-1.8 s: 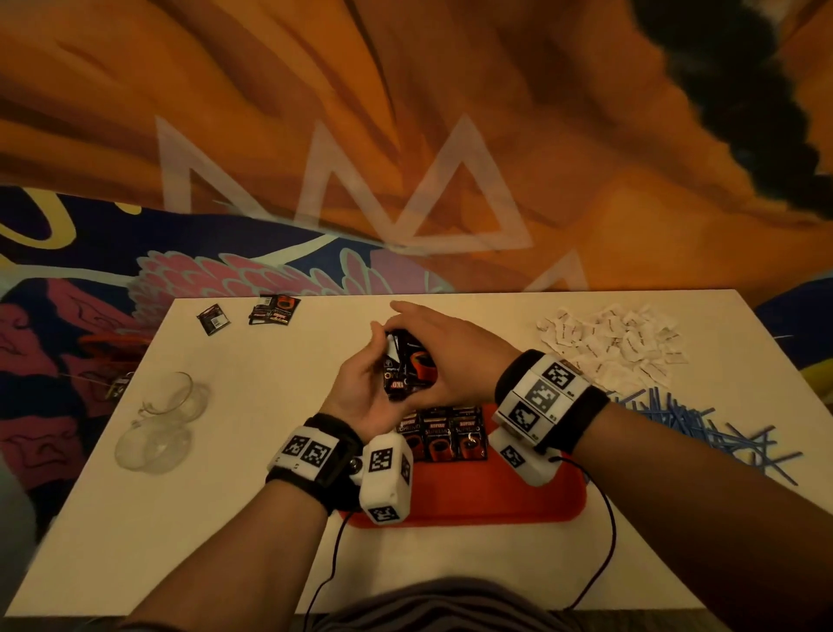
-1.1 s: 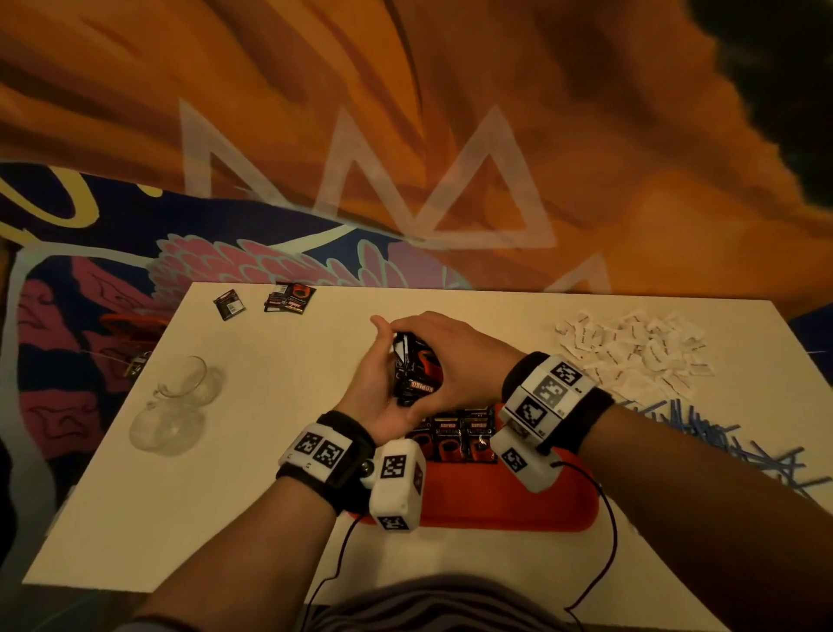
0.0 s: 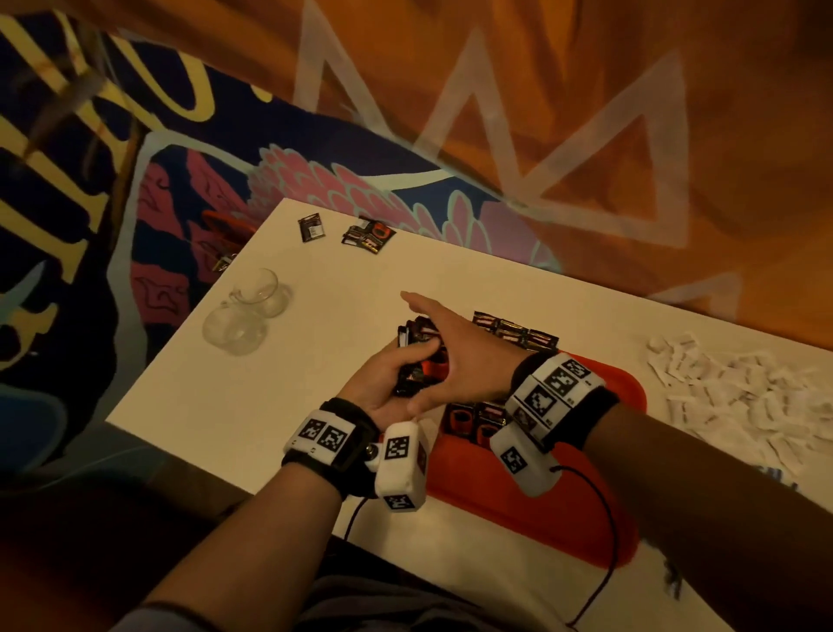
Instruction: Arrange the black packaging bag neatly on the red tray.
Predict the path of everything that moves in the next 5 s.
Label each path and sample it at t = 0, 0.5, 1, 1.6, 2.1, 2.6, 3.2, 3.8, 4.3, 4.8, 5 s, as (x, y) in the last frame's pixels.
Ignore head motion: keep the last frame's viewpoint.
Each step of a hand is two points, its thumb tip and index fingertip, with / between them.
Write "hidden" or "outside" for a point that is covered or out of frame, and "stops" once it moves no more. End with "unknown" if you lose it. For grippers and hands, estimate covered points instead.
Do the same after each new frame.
stack of black sachets: (419, 356) (295, 348) (245, 333) (248, 333) (257, 336) (313, 308) (424, 335) (478, 358) (474, 347) (485, 346) (490, 345)
black sachet with white label: (311, 227) (311, 227) (305, 224) (313, 249) hidden hidden hidden hidden hidden hidden hidden
small bunch of black sachets: (368, 236) (368, 236) (373, 227) (353, 226) (342, 249) (345, 292) (449, 335) (502, 338) (515, 336) (546, 307) hidden
left hand: (439, 345)/(456, 337) (306, 328)/(309, 324) (259, 322)/(269, 318) (264, 322)/(274, 319) (272, 323)/(279, 319) (302, 281)/(325, 284) (435, 310)/(448, 298) (482, 310)/(514, 329) (494, 323)/(499, 318) (495, 329)/(504, 297) (505, 333)/(521, 308)
right hand: (406, 408)/(403, 295) (328, 255)/(347, 251) (306, 221)/(349, 208) (314, 248)/(324, 239) (342, 257)/(336, 250) (326, 300)/(317, 281) (429, 351)/(439, 293) (496, 347)/(503, 330) (509, 340)/(518, 354) (539, 311)/(557, 320) (520, 291)/(517, 333)

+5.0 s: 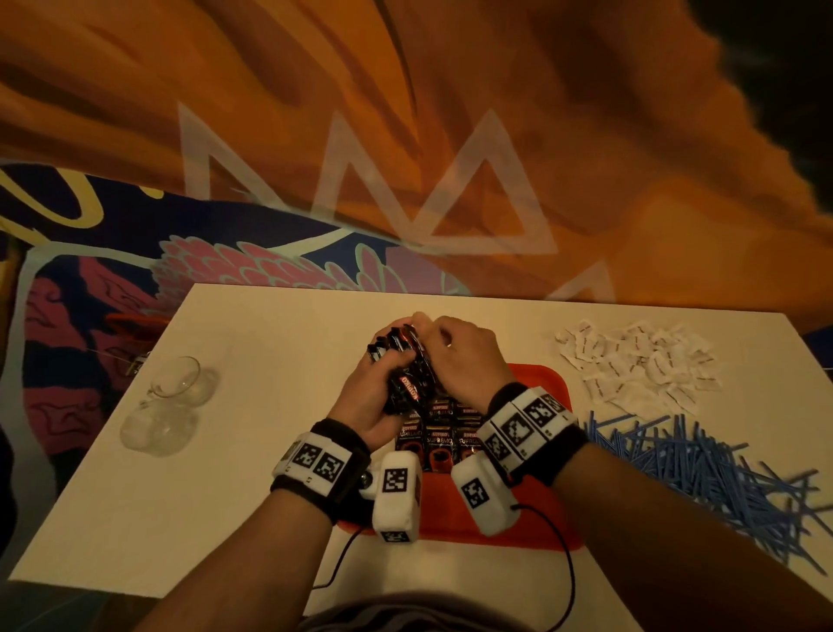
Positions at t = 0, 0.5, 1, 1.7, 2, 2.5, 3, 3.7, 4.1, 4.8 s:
stack of black sachets: (405, 369) (393, 379) (392, 373) (411, 387) (417, 383) (406, 393) (402, 401) (394, 398) (370, 443) (330, 468)
black coffee sachet: hidden hidden hidden hidden hidden hidden (462, 341) (439, 392) (422, 425) (410, 454)
left hand: (416, 355)/(425, 331) (404, 347)/(414, 353) (381, 331)/(418, 341) (404, 351)/(437, 355) (403, 335)/(443, 354) (435, 391)/(450, 371) (421, 376)/(426, 360) (426, 365)/(430, 374) (396, 402)/(397, 419) (339, 453)/(352, 431)
right hand: (415, 315)/(425, 351) (410, 394)/(414, 384) (419, 368)/(408, 355) (398, 443)/(417, 364) (404, 433)/(439, 371) (411, 427)/(421, 369) (465, 351)/(471, 342) (440, 390)/(445, 390) (435, 433)/(452, 442) (421, 456)/(431, 453)

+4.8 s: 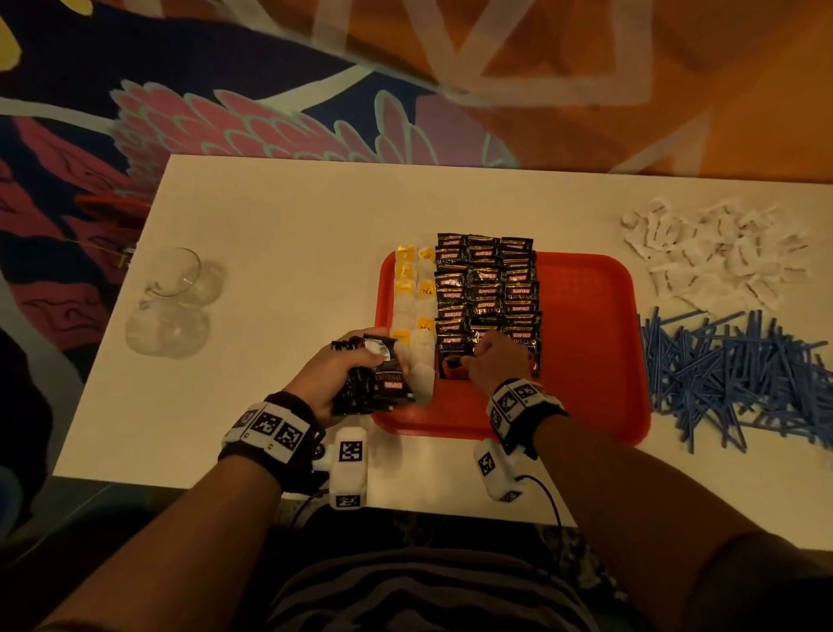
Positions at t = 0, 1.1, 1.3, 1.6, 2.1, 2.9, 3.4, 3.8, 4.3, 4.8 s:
stack of black sachets: (372, 375) (444, 324) (452, 320) (453, 340) (448, 363) (450, 361) (427, 372) (431, 366) (443, 374) (468, 374)
black coffee sachet: hidden (486, 320) (497, 310) (496, 318) (504, 359) (491, 356) (492, 372) stops
black coffee sachet: hidden hidden hidden hidden hidden hidden hidden (480, 355) (520, 328) (545, 339)
left hand: (381, 360)/(392, 334) (481, 299)/(481, 292) (488, 289)/(487, 288) (490, 294)/(491, 305) (458, 374)/(458, 343) (460, 373)/(460, 339) (447, 355)/(443, 348) (463, 349)/(464, 312) (477, 331)/(481, 343) (501, 329)/(504, 331)
right hand: (464, 358)/(477, 355) (511, 313)/(495, 308) (488, 315)/(499, 313) (495, 332)/(504, 336) (512, 367)/(519, 361) (496, 366)/(511, 359) (508, 364)/(517, 359) (478, 341)/(484, 338) (517, 313)/(528, 297) (532, 314)/(545, 307)

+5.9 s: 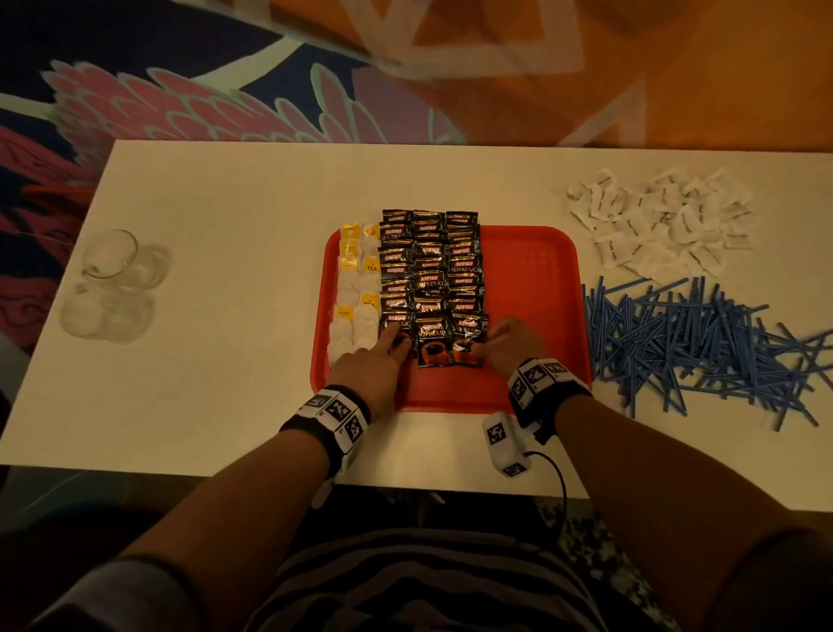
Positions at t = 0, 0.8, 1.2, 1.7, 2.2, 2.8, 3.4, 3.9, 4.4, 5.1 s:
stack of black sachets: hidden (384, 367) (390, 328) (370, 334) (365, 328) (364, 363) (290, 393) (288, 387) (321, 364) (342, 335)
black coffee sachet: hidden hidden (415, 313) (424, 278) (408, 299) (400, 332) (399, 348) (397, 345) (401, 355) (401, 355)
left hand: (386, 385)/(408, 334) (409, 340)/(403, 345) (409, 317)/(416, 275) (405, 273)/(411, 289) (390, 284)/(393, 284) (390, 310)/(394, 320) (317, 346)/(326, 355) (315, 348)/(319, 356) (328, 356)/(351, 327) (375, 282)/(380, 298)
right hand: (474, 345)/(489, 336) (491, 324)/(488, 320) (419, 312)/(435, 308) (433, 296)/(437, 282) (414, 309)/(418, 290) (416, 348)/(415, 341) (404, 358)/(417, 350) (403, 351)/(417, 348) (414, 334)/(418, 338) (394, 328)/(401, 311)

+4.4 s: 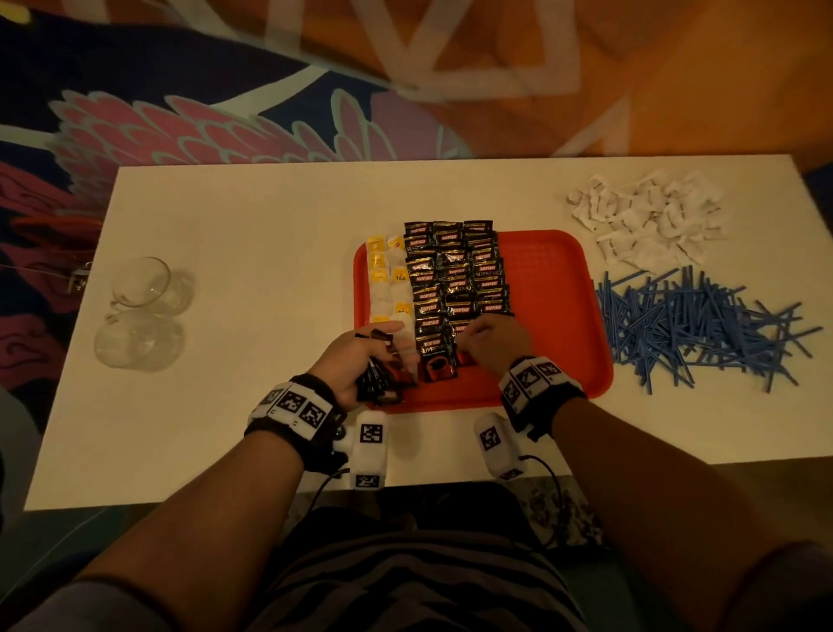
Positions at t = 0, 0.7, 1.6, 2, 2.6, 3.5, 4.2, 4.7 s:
stack of black sachets: (380, 371) (409, 341) (432, 356) hidden hidden (431, 345) (449, 298) (461, 296)
black coffee sachet: hidden (438, 317) (464, 340) (467, 352) (463, 351) (471, 353) stops
black coffee sachet: hidden hidden hidden hidden hidden hidden (491, 268) (524, 244)
left hand: (387, 363)/(403, 334) (437, 289)/(443, 303) (447, 307)/(441, 328) (438, 361)/(424, 354) (434, 360)/(422, 343) (435, 330)/(442, 313) (473, 273)/(480, 266) (493, 254)/(490, 263)
right hand: (457, 336)/(461, 340) (455, 330)/(458, 315) (476, 349)/(477, 351) (481, 361)/(486, 355) (478, 360)/(487, 354) (481, 330)/(493, 332) (488, 283)/(493, 274) (516, 241)/(510, 246)

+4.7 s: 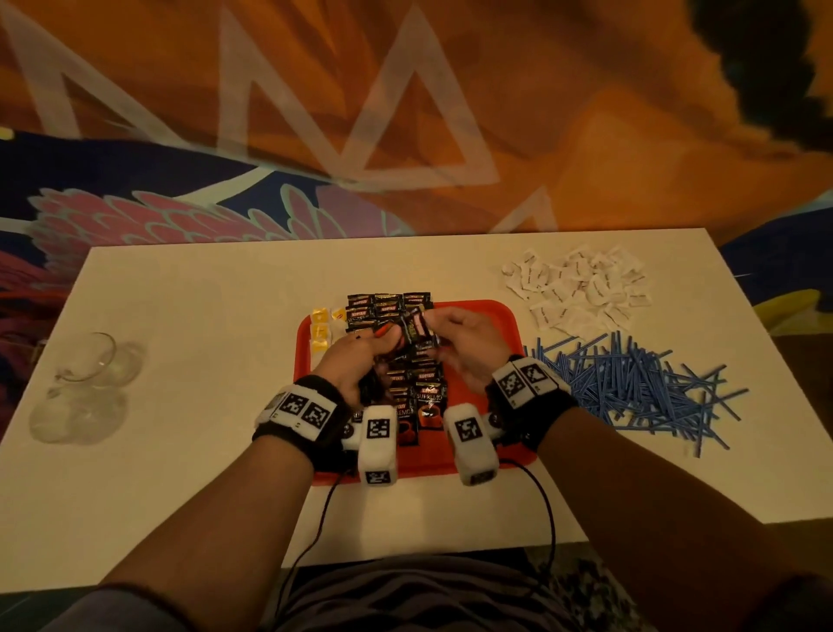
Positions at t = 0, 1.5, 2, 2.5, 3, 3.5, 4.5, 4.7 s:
stack of black sachets: (372, 371) hidden hidden hidden (359, 440) (367, 416) (353, 399) (349, 411)
black coffee sachet: (415, 327) (436, 414) (432, 419) (432, 418) (435, 429) stops
left hand: (401, 332)/(400, 340) (385, 452)/(401, 418) (395, 454)/(404, 414) (396, 451)/(404, 415) (368, 441)/(377, 424) (384, 393)/(388, 367) (368, 369)/(369, 360) (367, 367)/(373, 370)
right hand: (422, 320)/(419, 324) (437, 425)/(446, 417) (438, 413)/(452, 410) (434, 414)/(447, 400) (442, 405)/(455, 394) (399, 402)/(401, 392) (389, 383)/(392, 385) (393, 395)/(392, 388)

